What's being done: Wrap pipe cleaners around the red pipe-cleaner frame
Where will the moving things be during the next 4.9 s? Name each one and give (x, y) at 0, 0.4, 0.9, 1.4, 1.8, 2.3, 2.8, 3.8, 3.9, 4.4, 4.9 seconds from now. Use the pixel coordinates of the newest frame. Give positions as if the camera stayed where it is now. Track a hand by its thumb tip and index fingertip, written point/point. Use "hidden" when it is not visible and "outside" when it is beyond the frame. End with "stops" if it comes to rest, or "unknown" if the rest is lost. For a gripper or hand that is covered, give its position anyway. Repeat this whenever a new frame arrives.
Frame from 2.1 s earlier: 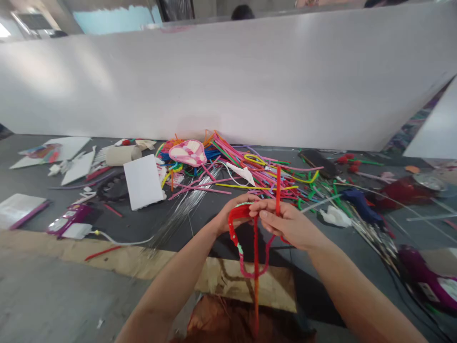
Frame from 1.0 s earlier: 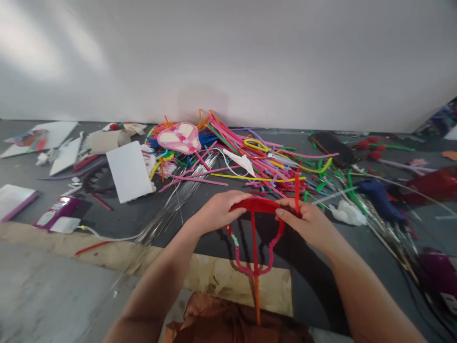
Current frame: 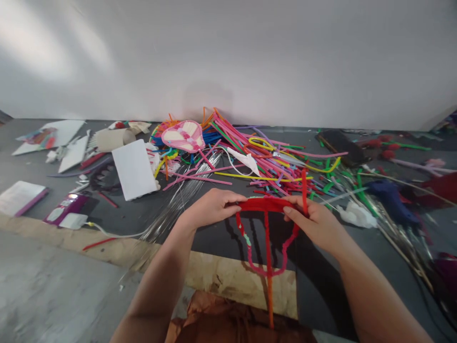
red pipe-cleaner frame with orange stem: (268, 236) (266, 238) (264, 237) (260, 238) (256, 235) (256, 231) (257, 231) (254, 232) (255, 235) (260, 242) (260, 242)
long red pipe cleaner: (305, 197) (302, 198) (299, 200) (303, 202) (304, 212) (338, 245) (317, 244) (323, 220) (311, 221) (321, 245) (315, 245)
left hand: (239, 208)/(250, 202) (243, 213)/(250, 199) (246, 209)/(251, 201) (252, 211)/(256, 201) (247, 208)/(251, 199) (246, 205)/(251, 194) (247, 204)/(251, 191) (245, 206)/(249, 198) (247, 208)/(251, 199) (253, 215)/(255, 204) (245, 219)/(243, 219)
right hand: (285, 207)/(279, 204) (283, 208)/(277, 205) (281, 209)/(275, 204) (292, 205)/(287, 193) (304, 214)/(293, 204) (307, 203)/(303, 199) (288, 209)/(286, 214) (289, 218)/(280, 217) (283, 215)/(278, 216) (269, 224)/(268, 228) (268, 222)/(267, 226)

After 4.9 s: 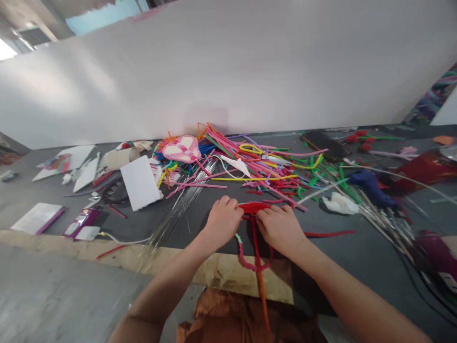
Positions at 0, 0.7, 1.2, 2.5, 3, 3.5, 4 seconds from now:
long red pipe cleaner: (303, 234) (262, 221) (256, 215) (251, 208) (259, 210) (267, 218) (262, 204)
left hand: (240, 218)/(238, 218) (226, 203)/(227, 208) (225, 187)/(225, 191) (241, 201)/(239, 199) (241, 208)/(246, 209) stops
right hand: (260, 218)/(260, 222) (284, 225)/(284, 222) (267, 211)/(266, 213) (264, 210)/(267, 209) (269, 213)/(268, 207) (281, 205)/(282, 202) (260, 209)/(258, 210)

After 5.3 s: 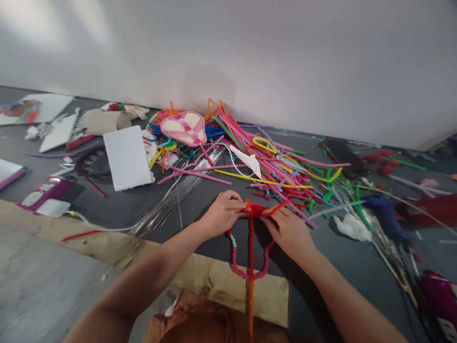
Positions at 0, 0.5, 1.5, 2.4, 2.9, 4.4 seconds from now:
long red pipe cleaner: (266, 213) (262, 212) (256, 202) (255, 205) (258, 206) (244, 207)
right hand: (263, 217)/(261, 215) (261, 215)/(261, 216) (255, 214)/(256, 218) (261, 208)/(256, 205) (261, 208)/(258, 209) (262, 215)/(253, 214)

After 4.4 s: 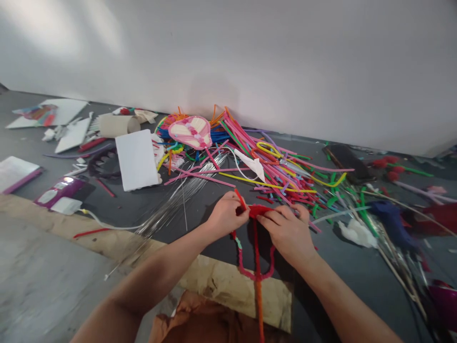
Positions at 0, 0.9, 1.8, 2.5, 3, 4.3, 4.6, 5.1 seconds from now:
red pipe-cleaner frame with orange stem: (256, 242) (262, 253) (257, 242) (258, 241) (258, 241) (257, 243) stops
long red pipe cleaner: (248, 210) (250, 207) (257, 215) (261, 215) (267, 216) (262, 216) stops
left hand: (246, 210)/(246, 215) (260, 240)/(274, 237) (247, 229)/(254, 218) (258, 245)/(259, 218) (261, 246)/(260, 218) (231, 220)/(232, 223) (229, 215)/(233, 216) (222, 215)/(223, 218)
right hand: (266, 218)/(257, 216) (265, 221)/(259, 222) (272, 220)/(262, 219) (278, 217)/(273, 217) (294, 220)/(292, 222) (272, 235)/(253, 219) stops

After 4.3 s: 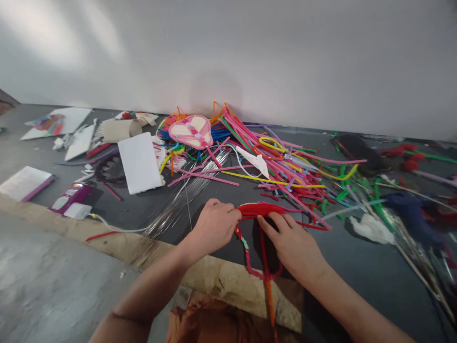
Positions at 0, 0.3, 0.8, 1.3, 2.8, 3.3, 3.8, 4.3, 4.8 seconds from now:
red pipe-cleaner frame with orange stem: (263, 242) (262, 242) (263, 243) (263, 243) (267, 248) (259, 256) (256, 259) stops
long red pipe cleaner: (268, 214) (267, 215) (268, 215) (268, 215) (265, 219) (249, 230) (245, 236) stops
left hand: (235, 219)/(237, 222) (234, 214)/(237, 215) (226, 215)/(228, 218) (226, 221)/(234, 221) (254, 227)/(255, 210) (270, 233)/(275, 220) (270, 238)/(271, 230) (270, 236)/(267, 235) (271, 242)/(268, 234)
right hand: (278, 232)/(258, 217) (276, 232)/(259, 217) (277, 232)/(258, 217) (274, 231)/(258, 216) (294, 227)/(279, 216) (283, 235)/(271, 226) (281, 232)/(268, 228) (281, 233)/(271, 237) (279, 234)/(272, 240)

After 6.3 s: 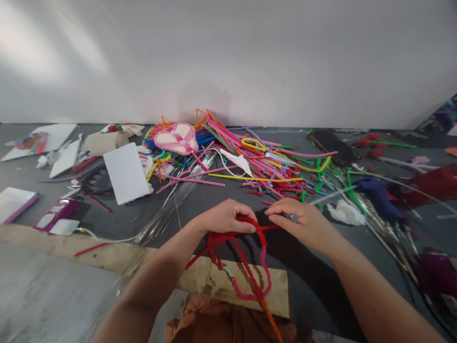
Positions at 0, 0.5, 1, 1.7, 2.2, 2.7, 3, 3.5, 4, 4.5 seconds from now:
red pipe-cleaner frame with orange stem: (241, 255) (241, 254) (240, 252) (239, 249) (239, 249) (242, 251) (243, 253) (257, 225) (259, 211) (246, 239)
long red pipe cleaner: (234, 235) (233, 234) (232, 234) (229, 232) (229, 232) (231, 234) (231, 236) (248, 205) (256, 184) (238, 217)
left hand: (255, 231)/(258, 229) (256, 230)/(257, 228) (256, 227)/(255, 226) (252, 223)/(252, 220) (252, 224)/(254, 216) (253, 224)/(252, 218) (254, 225)/(252, 220) (236, 184)/(250, 189) (244, 200)/(252, 197) (245, 214)/(251, 186)
right hand: (271, 216)/(264, 215) (265, 227)/(260, 231) (260, 228)/(259, 233) (263, 219)/(255, 219) (259, 235)/(250, 224) (255, 227)/(250, 223) (257, 225)/(254, 224) (277, 195)/(279, 203) (289, 188)/(287, 191) (267, 220)/(261, 219)

